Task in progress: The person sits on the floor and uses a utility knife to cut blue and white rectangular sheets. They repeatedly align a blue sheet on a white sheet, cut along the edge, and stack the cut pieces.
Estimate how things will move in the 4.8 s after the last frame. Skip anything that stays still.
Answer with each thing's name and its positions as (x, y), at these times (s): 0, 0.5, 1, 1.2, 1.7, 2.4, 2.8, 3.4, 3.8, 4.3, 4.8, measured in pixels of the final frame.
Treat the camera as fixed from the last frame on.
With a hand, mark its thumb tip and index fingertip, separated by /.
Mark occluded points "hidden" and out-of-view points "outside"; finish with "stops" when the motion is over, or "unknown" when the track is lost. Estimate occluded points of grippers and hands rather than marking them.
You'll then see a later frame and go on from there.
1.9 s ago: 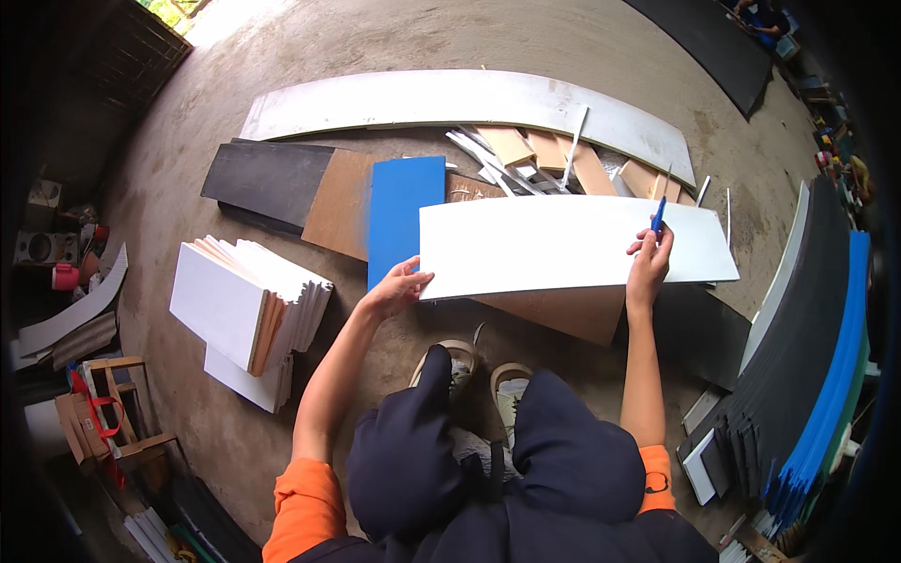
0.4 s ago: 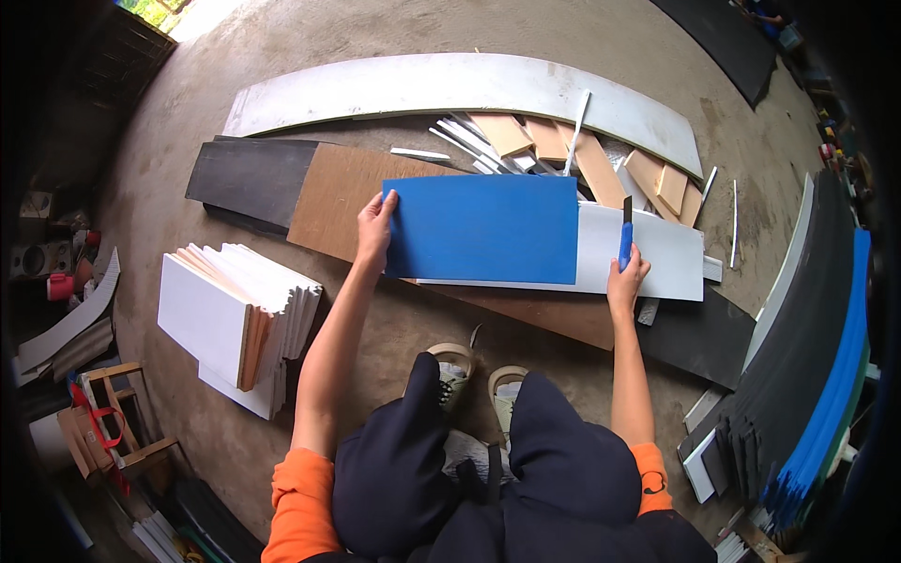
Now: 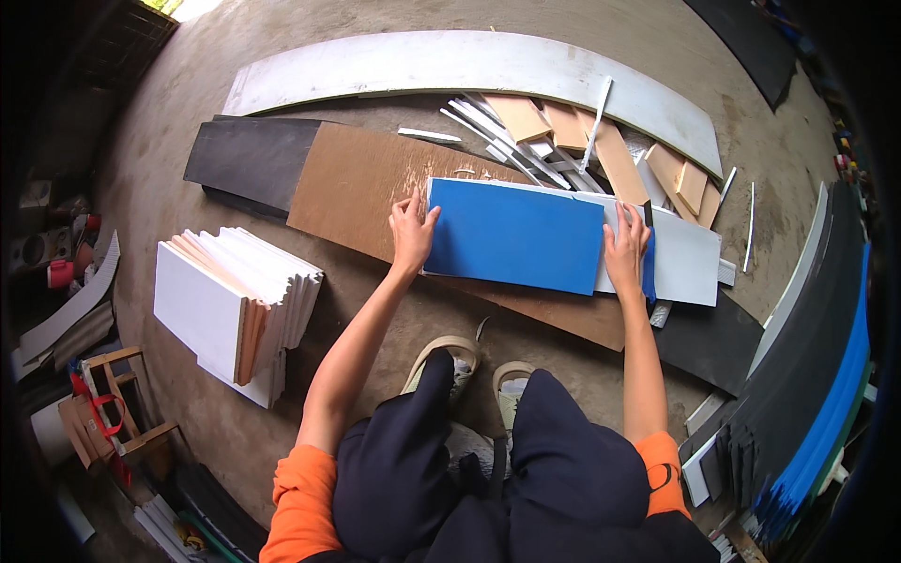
blue rectangular sheet: (514, 235) (507, 251) (477, 131) (489, 131) (506, 234) (507, 249) stops
left hand: (439, 210)/(419, 189) (439, 247)/(418, 222) (459, 202)/(428, 182) (482, 218)/(453, 192) (422, 235)/(418, 206) (425, 266)/(425, 235) (422, 268)/(424, 236) (432, 263)/(426, 217) (431, 286)/(431, 244) (425, 295)/(428, 247) (440, 298)/(427, 247)
right hand: (612, 229)/(624, 206) (596, 246)/(611, 228) (573, 194)/(570, 182) (537, 209)/(530, 195) (599, 252)/(597, 241) (590, 258)/(605, 242) (589, 259)/(603, 244) (585, 258)/(601, 244) (581, 259)/(595, 246) stops

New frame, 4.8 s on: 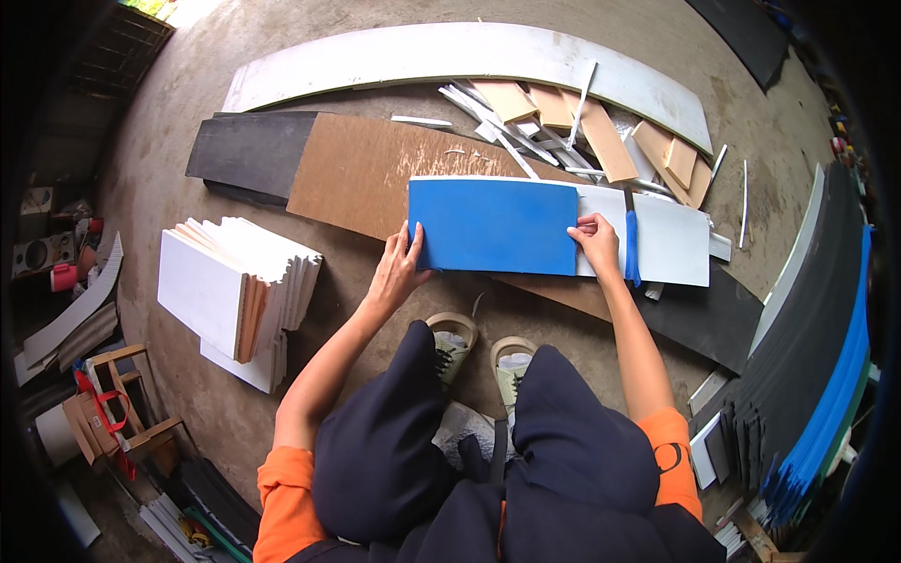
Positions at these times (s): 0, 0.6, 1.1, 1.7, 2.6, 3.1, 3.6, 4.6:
left hand: (432, 277)/(418, 226) (561, 278)/(557, 214) (553, 278)/(551, 218) (416, 275)/(416, 243) (552, 277)/(545, 213) (510, 272)/(522, 229) (514, 271)/(521, 232) (418, 241)/(410, 222)

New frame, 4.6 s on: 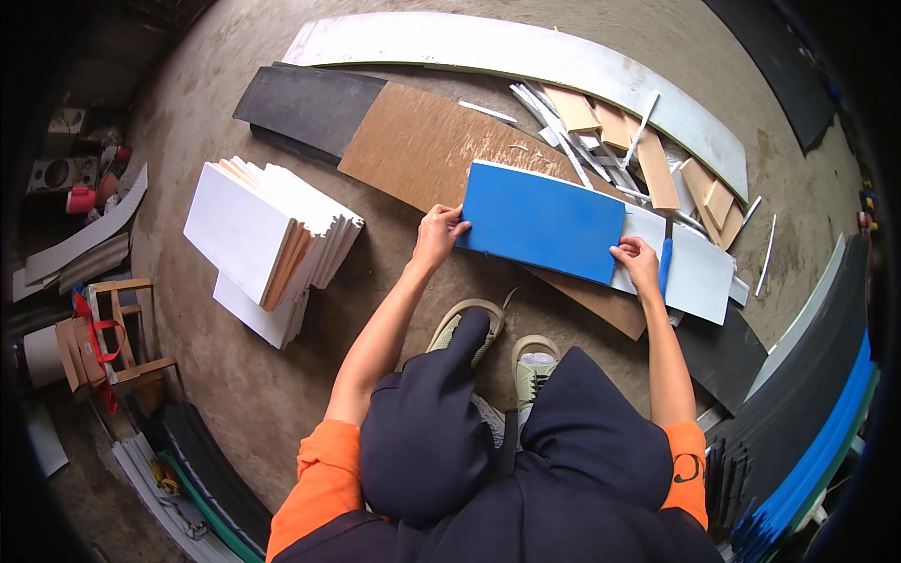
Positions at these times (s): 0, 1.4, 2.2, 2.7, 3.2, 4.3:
blue rectangular sheet: (543, 222) (534, 222) (552, 223) (539, 215) (537, 213) (528, 213)
left hand: (467, 225)/(462, 205) (596, 283)/(611, 232) (479, 205)/(471, 190) (470, 194)/(463, 179) (465, 194)/(460, 178) (451, 241)/(451, 187)

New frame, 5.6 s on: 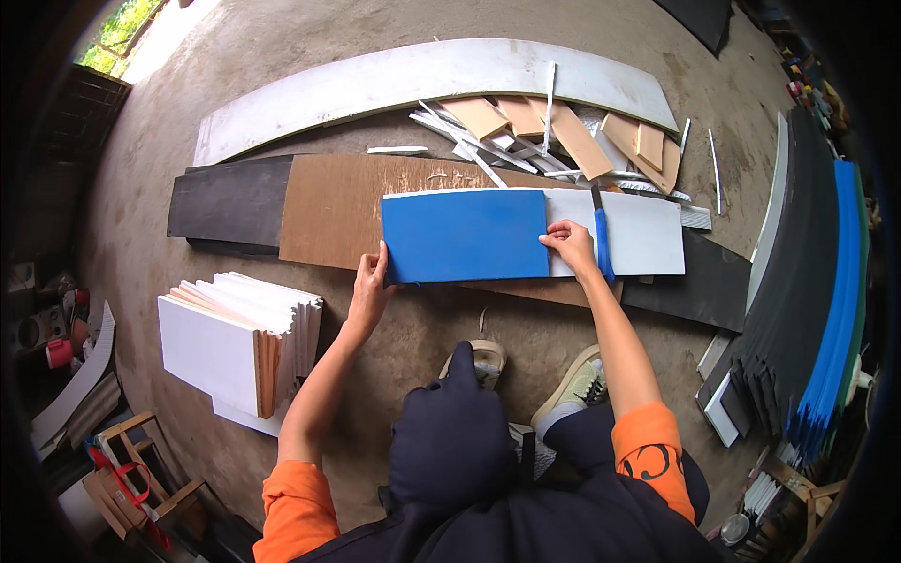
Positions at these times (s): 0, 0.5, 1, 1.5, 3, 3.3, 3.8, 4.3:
blue utility knife: (602, 238) (602, 238) (602, 238) (605, 223) (550, 198) (553, 199) (563, 293) (547, 194)
left hand: (397, 288)/(385, 241) (440, 284)/(405, 231) (538, 281)/(540, 218) (530, 275)/(533, 214) unknown
right hand: (540, 239)/(549, 232) (537, 237)/(546, 231) (537, 240)/(545, 232) (592, 242)/(611, 227) (542, 217)/(552, 215) (545, 216)/(554, 219) (557, 301)/(564, 303) (543, 207)/(551, 213)

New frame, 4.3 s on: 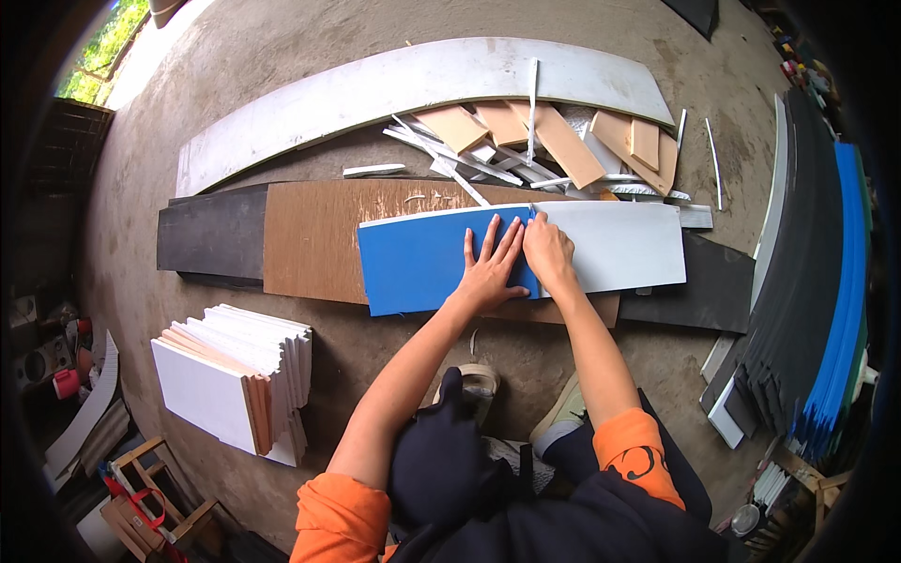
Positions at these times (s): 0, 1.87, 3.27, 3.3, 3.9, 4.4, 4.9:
white foam sheet: (583, 245) (583, 245) (535, 262) (534, 264) (507, 269) stops
blue utility knife: (534, 213) (543, 312) (582, 237) (585, 237) (618, 276) (599, 308) (594, 307)
right hand: (532, 221)/(541, 226) (542, 315)/(545, 313) (575, 242)/(582, 239) (579, 243)/(584, 239) (608, 277)/(608, 279) (585, 305)/(593, 309) (582, 308)/(589, 312)

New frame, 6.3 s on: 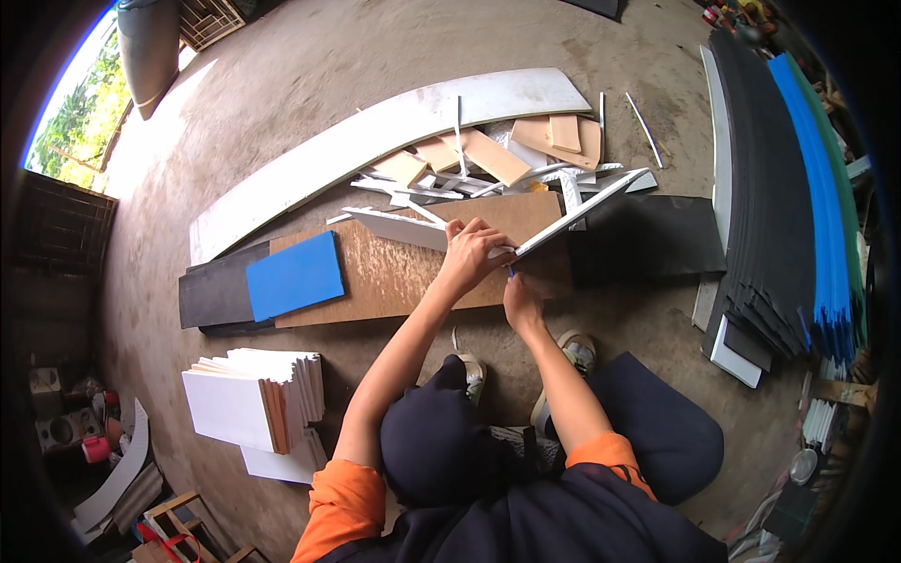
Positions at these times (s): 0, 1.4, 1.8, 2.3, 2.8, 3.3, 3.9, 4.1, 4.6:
white foam sheet: (425, 235) (418, 157) (427, 146) (428, 146) (474, 210) (455, 240) (388, 153) (361, 238) (397, 275)
white foam offcut: hidden (514, 105) (530, 154) (522, 88) (626, 139) (595, 190) stops
blue utility knife: (511, 273) (617, 168) (592, 223) (599, 177) (625, 192) (522, 160) (510, 204) (523, 217) (494, 238)
left hand: (512, 261)/(509, 251) (546, 223)/(572, 207) (549, 235)/(579, 222) (546, 237)/(568, 221) (435, 216)/(439, 197) (443, 189)/(416, 152) (358, 190)/(330, 189) (321, 258)/(296, 246) (368, 298)/(344, 284)
right hand: (509, 285)/(516, 285) (573, 172)/(613, 155) (564, 186)/(568, 193) (585, 141)/(581, 141) (624, 165)/(626, 167) (498, 181)/(512, 166) (479, 198)/(492, 195) (504, 223)/(513, 213) (497, 240)/(498, 220)

